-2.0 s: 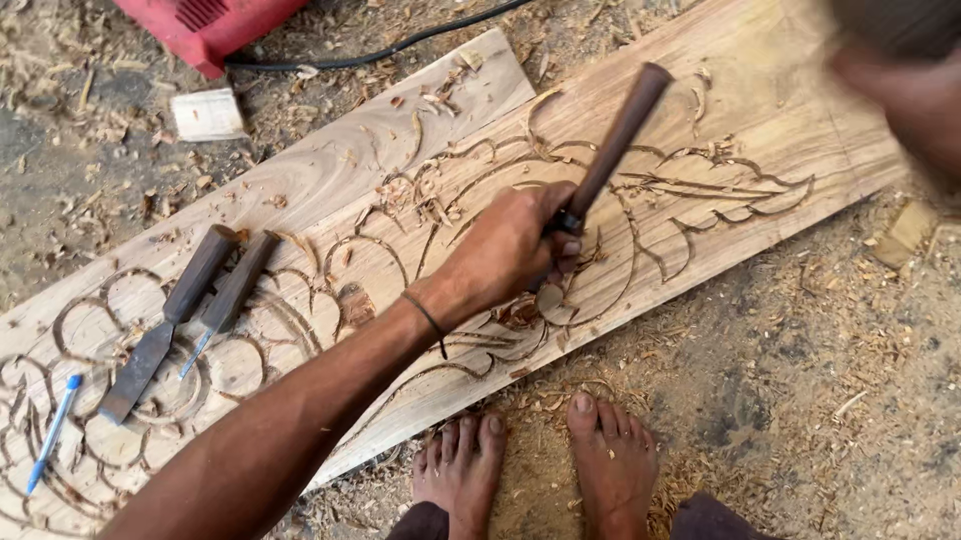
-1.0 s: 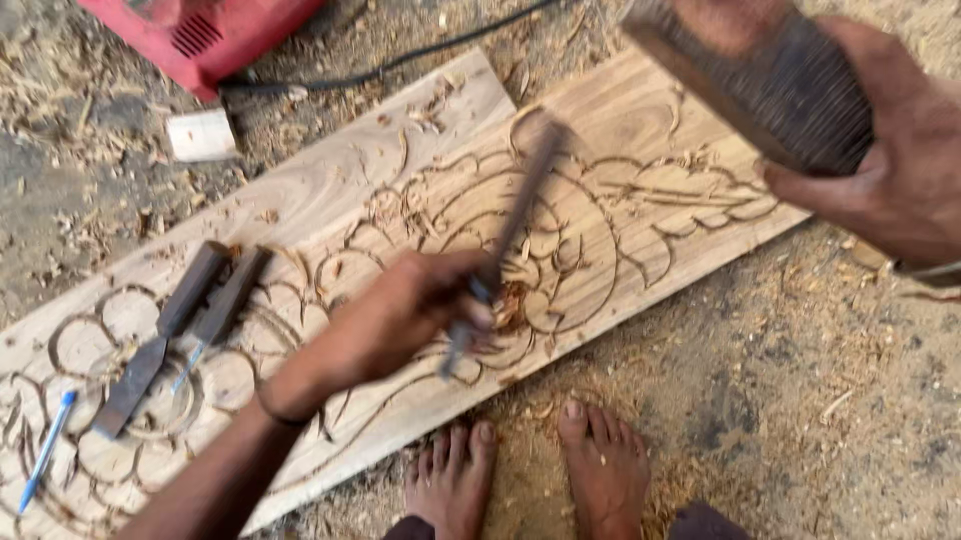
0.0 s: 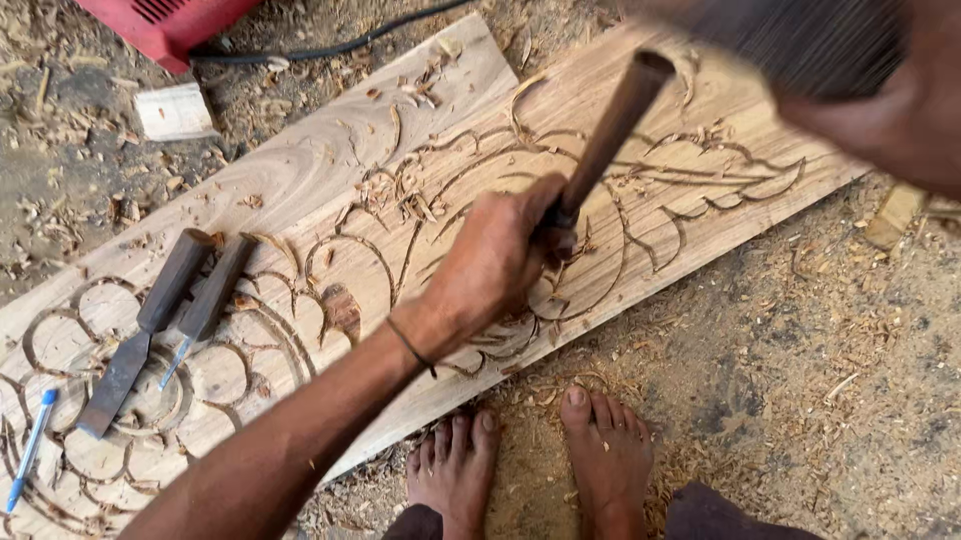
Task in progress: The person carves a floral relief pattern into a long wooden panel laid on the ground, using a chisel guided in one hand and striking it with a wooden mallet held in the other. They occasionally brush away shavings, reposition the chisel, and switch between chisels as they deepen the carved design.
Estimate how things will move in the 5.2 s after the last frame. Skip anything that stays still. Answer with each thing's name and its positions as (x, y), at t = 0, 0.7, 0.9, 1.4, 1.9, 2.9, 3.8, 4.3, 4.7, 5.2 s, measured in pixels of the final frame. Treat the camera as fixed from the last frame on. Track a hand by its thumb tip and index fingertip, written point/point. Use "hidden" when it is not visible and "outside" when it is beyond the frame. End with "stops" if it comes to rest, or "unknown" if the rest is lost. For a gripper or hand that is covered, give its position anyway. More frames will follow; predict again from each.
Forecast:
long wooden-handled chisel: (584, 179) (549, 159) (540, 156) (519, 159) (535, 163) (486, 152) (566, 172) (559, 174) (556, 174) (560, 183)
wooden block mallet: (796, 33) (793, 18) (770, 16) (716, 12) (622, 21) (778, 25) (800, 16) (831, 9) (658, 32) (764, 20)
left hand: (563, 217)/(563, 220) (543, 209)/(543, 203) (543, 211)/(537, 204) (533, 216)/(531, 212) (540, 229)/(537, 223) (509, 206)/(514, 204) (561, 222)/(554, 218) (553, 230)/(554, 221) (551, 233)/(550, 226) (554, 241)/(554, 231)

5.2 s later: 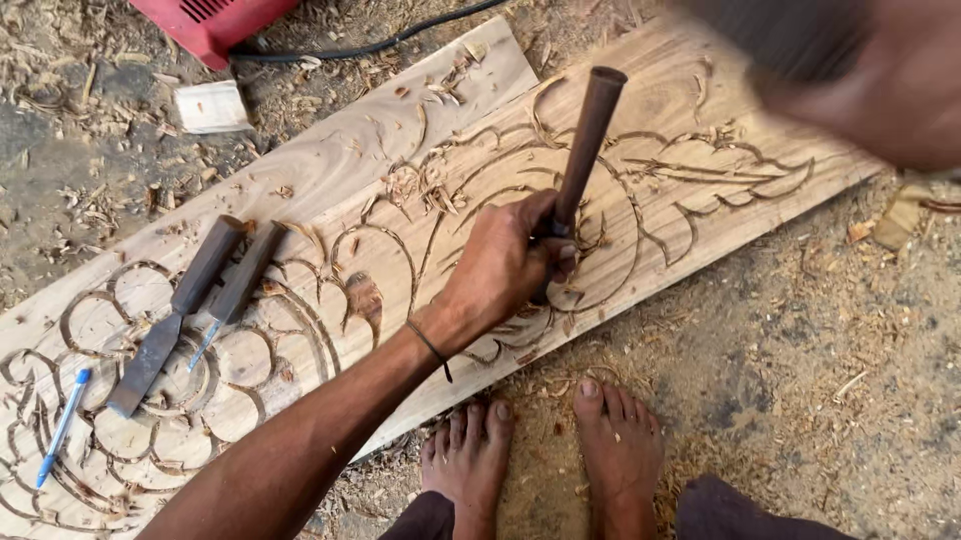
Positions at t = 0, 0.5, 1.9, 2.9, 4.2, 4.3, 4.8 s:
long wooden-handled chisel: (574, 183) (509, 222) (506, 190) (515, 190) (575, 182) (572, 180) (555, 181)
wooden block mallet: (773, 30) (684, 52) (552, 47) (580, 34) (784, 37) (666, 45) (732, 39)
left hand: (567, 240)/(567, 230) (498, 261)/(513, 259) (532, 231)/(527, 230) (541, 235)/(534, 225) (570, 228)/(565, 231) (566, 231)/(561, 234) (554, 232)/(557, 228)

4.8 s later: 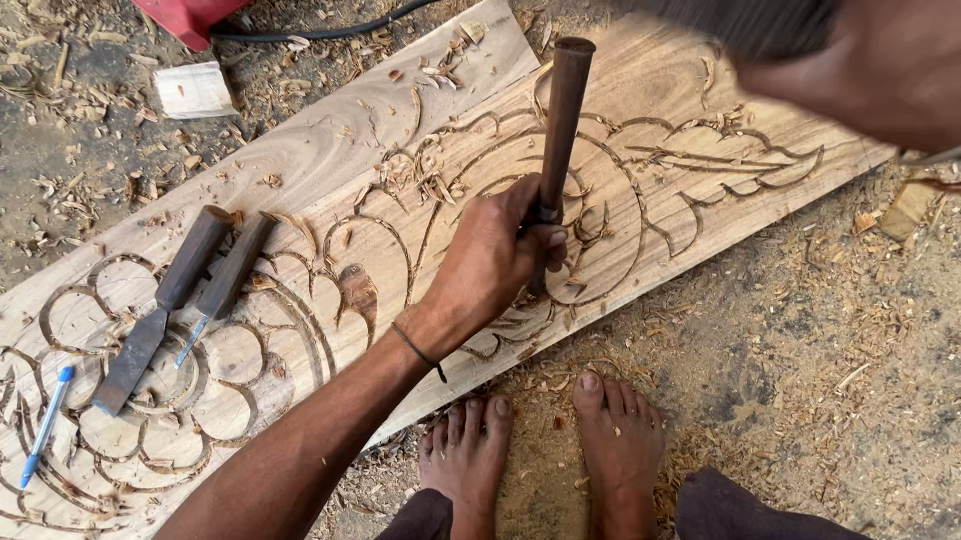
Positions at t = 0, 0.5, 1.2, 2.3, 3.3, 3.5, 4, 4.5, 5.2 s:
long wooden-handled chisel: (554, 170) (543, 175) (442, 128) (572, 149) (599, 157) (595, 163) (369, 154) (508, 142) (533, 143)
wooden block mallet: (736, 21) (771, 9) (692, 65) (777, 14) outside (757, 30) (762, 60) (737, 58) (660, 13)
left hand: (552, 222)/(556, 218) (554, 233)/(553, 215) (494, 200)/(495, 196) (559, 197)/(561, 198) (569, 211)/(576, 209) (574, 215)/(570, 216) (440, 227)/(443, 231) (520, 198)/(522, 195) (531, 201)/(538, 190)
right hand: (586, 385)/(609, 385) (593, 378)/(611, 380) (588, 383)/(608, 378) (585, 398)/(604, 394) (590, 391)/(610, 390) (588, 392)/(607, 386) (578, 390)/(598, 387) (575, 406)/(594, 396) (585, 399)/(600, 398)

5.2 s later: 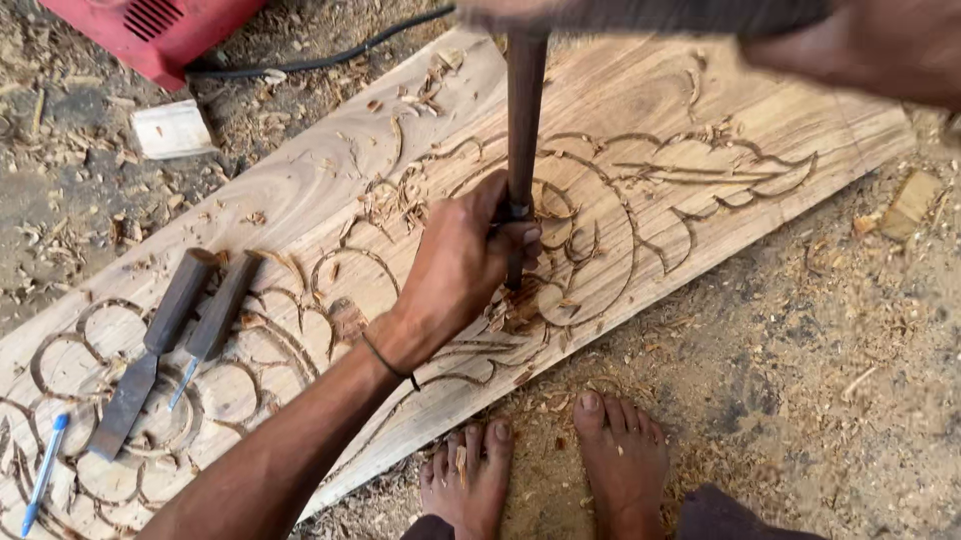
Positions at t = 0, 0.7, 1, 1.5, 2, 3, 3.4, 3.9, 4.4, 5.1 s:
long wooden-handled chisel: (521, 158) (554, 170) (561, 171) (563, 170) (566, 174) (548, 148) (570, 150) (608, 178) (618, 169) (620, 196)
wooden block mallet: (646, 13) outside outside (718, 17) (903, 109) (655, 162) (722, 81) (862, 26) (875, 48) (800, 92)
left hand: (523, 216)/(529, 205) (545, 225)/(547, 216) (545, 227)/(550, 217) (545, 225)/(554, 211) (552, 235)/(557, 218) (547, 206)/(544, 202) (560, 199)/(564, 197) (579, 227)/(581, 229) (585, 216)/(586, 218) (577, 241)/(569, 251)

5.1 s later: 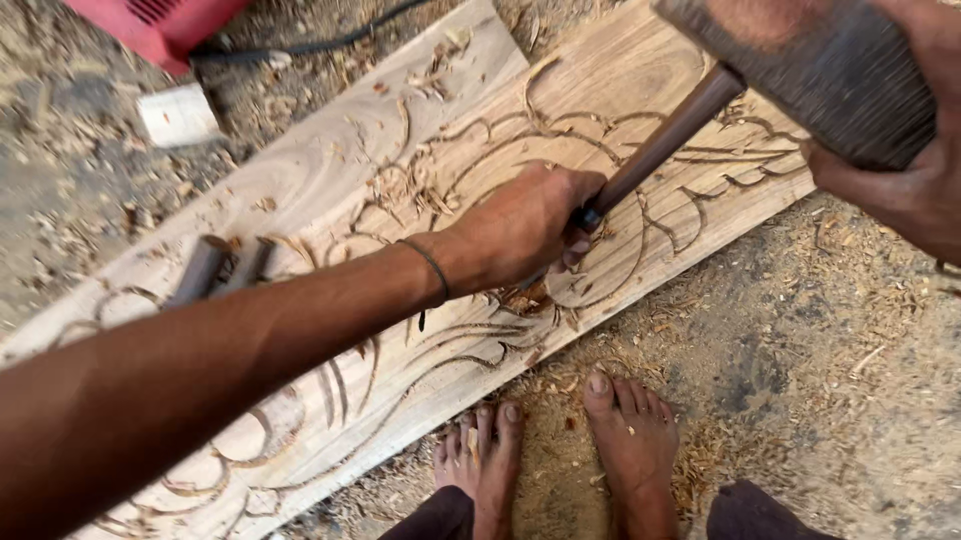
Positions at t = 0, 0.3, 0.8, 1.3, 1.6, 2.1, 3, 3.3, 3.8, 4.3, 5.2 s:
long wooden-handled chisel: (628, 177) (617, 195) (650, 207) (646, 218) (640, 213) (641, 157) (653, 192) (641, 189) (639, 190) (622, 183) (607, 152)
wooden block mallet: (811, 67) (770, 100) (877, 99) (823, 131) (830, 132) (959, 126) (918, 89) (879, 86) (909, 77) (901, 66) (932, 20)
left hand: (584, 224)/(576, 234) (579, 241)/(578, 246) (606, 248)/(605, 247) (598, 255)/(599, 249) (588, 252)/(589, 255) (623, 204)/(610, 207) (613, 231)/(604, 247) (606, 230)/(596, 240) (597, 235)/(593, 245) (587, 230)/(579, 240) (583, 191)/(593, 199)
right hand: (592, 389)/(619, 384) (578, 393)/(608, 386) (592, 397)/(620, 390) (594, 388)/(624, 383) (602, 383)/(634, 377) (869, 212)/(891, 203) (646, 366)/(662, 367) (637, 358)/(660, 356) (640, 371)/(662, 351) (652, 339)/(679, 291) (642, 366)/(667, 352)

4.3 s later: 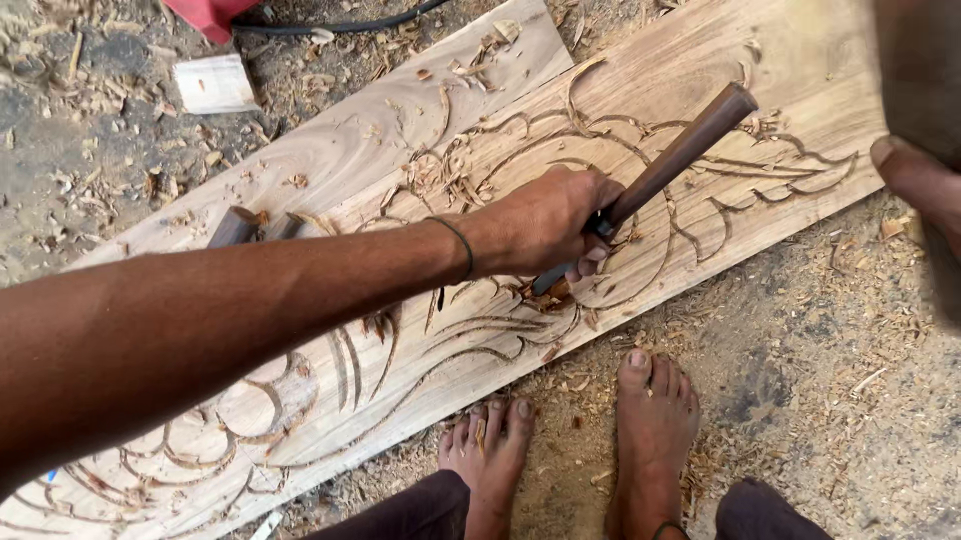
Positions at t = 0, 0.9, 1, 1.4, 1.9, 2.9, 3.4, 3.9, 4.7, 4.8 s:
long wooden-handled chisel: (643, 189) (631, 157) (635, 160) (632, 169) (614, 179) (591, 151) (620, 176) (617, 178) (609, 166) (608, 168)
wooden block mallet: (922, 98) (951, 56) (882, 71) (904, 56) (797, 57) (846, 69) (867, 78) (911, 59) (869, 79) (888, 72)
left hand: (603, 233)/(595, 242) (604, 194)/(613, 203) (603, 201)/(608, 214) (606, 219)/(605, 225) (597, 236)/(588, 230) (582, 199)/(580, 211) (588, 227)/(589, 230) (584, 230)/(589, 235) (596, 224)/(582, 223) (593, 224)/(585, 229)
right hand: (654, 346)/(685, 300) (639, 371)/(663, 360) (631, 375)/(657, 369) (635, 369)/(658, 367) (632, 379)/(657, 361) (738, 252)/(768, 158) (631, 390)/(659, 359) (628, 377)/(656, 361) (628, 369)/(651, 364) (628, 372)/(651, 367)

